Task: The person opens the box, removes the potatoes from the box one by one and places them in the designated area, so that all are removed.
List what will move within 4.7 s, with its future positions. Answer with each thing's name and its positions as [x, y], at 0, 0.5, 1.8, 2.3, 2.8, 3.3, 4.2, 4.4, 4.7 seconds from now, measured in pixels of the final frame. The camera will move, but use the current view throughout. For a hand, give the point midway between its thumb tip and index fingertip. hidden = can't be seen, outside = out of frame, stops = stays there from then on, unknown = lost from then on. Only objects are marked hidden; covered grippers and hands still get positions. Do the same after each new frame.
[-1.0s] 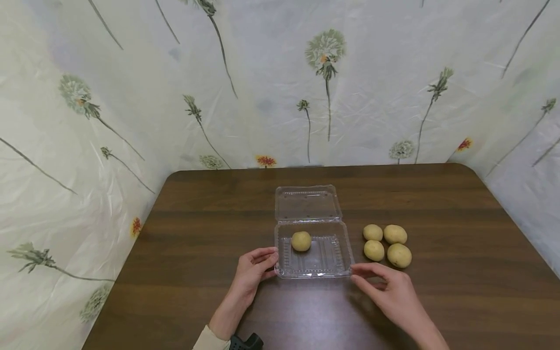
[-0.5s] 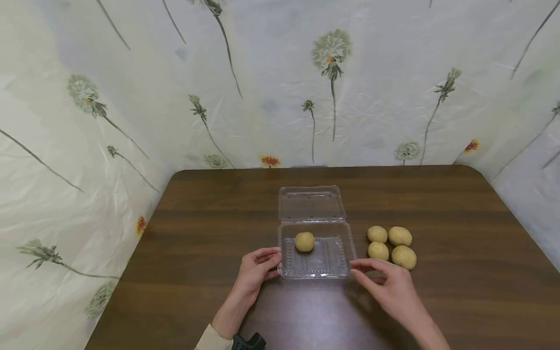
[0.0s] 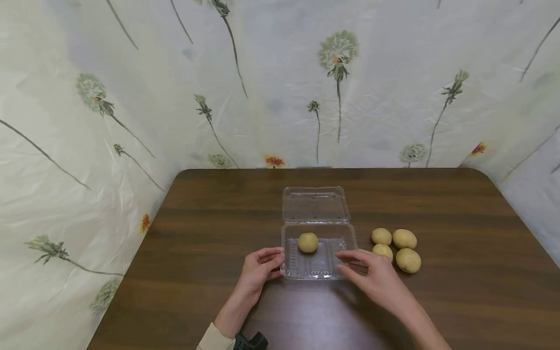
small round yellow potato: [308, 243] [308, 243] [308, 244] [306, 245] [305, 246] [305, 248] [311, 250] [314, 251] [316, 252]
right hand: [345, 258] [332, 248] [316, 236] [313, 238] [310, 240] [311, 242] [317, 245] [319, 245] [322, 246]

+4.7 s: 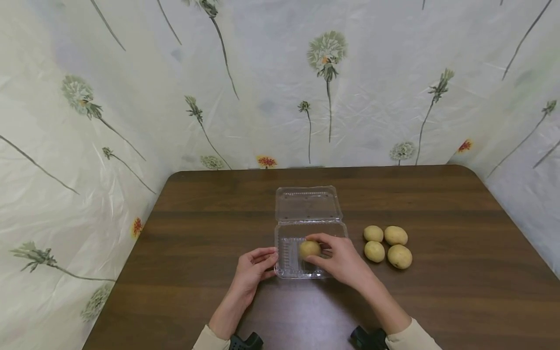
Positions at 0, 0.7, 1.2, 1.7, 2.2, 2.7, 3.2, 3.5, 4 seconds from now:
small round yellow potato: [310, 251] [316, 253] [322, 256] [327, 261] [331, 262] [336, 266] [346, 267] [354, 267] [366, 271]
right hand: [315, 245] [323, 249] [328, 252] [333, 255] [338, 256] [344, 262] [353, 263] [362, 263] [374, 266]

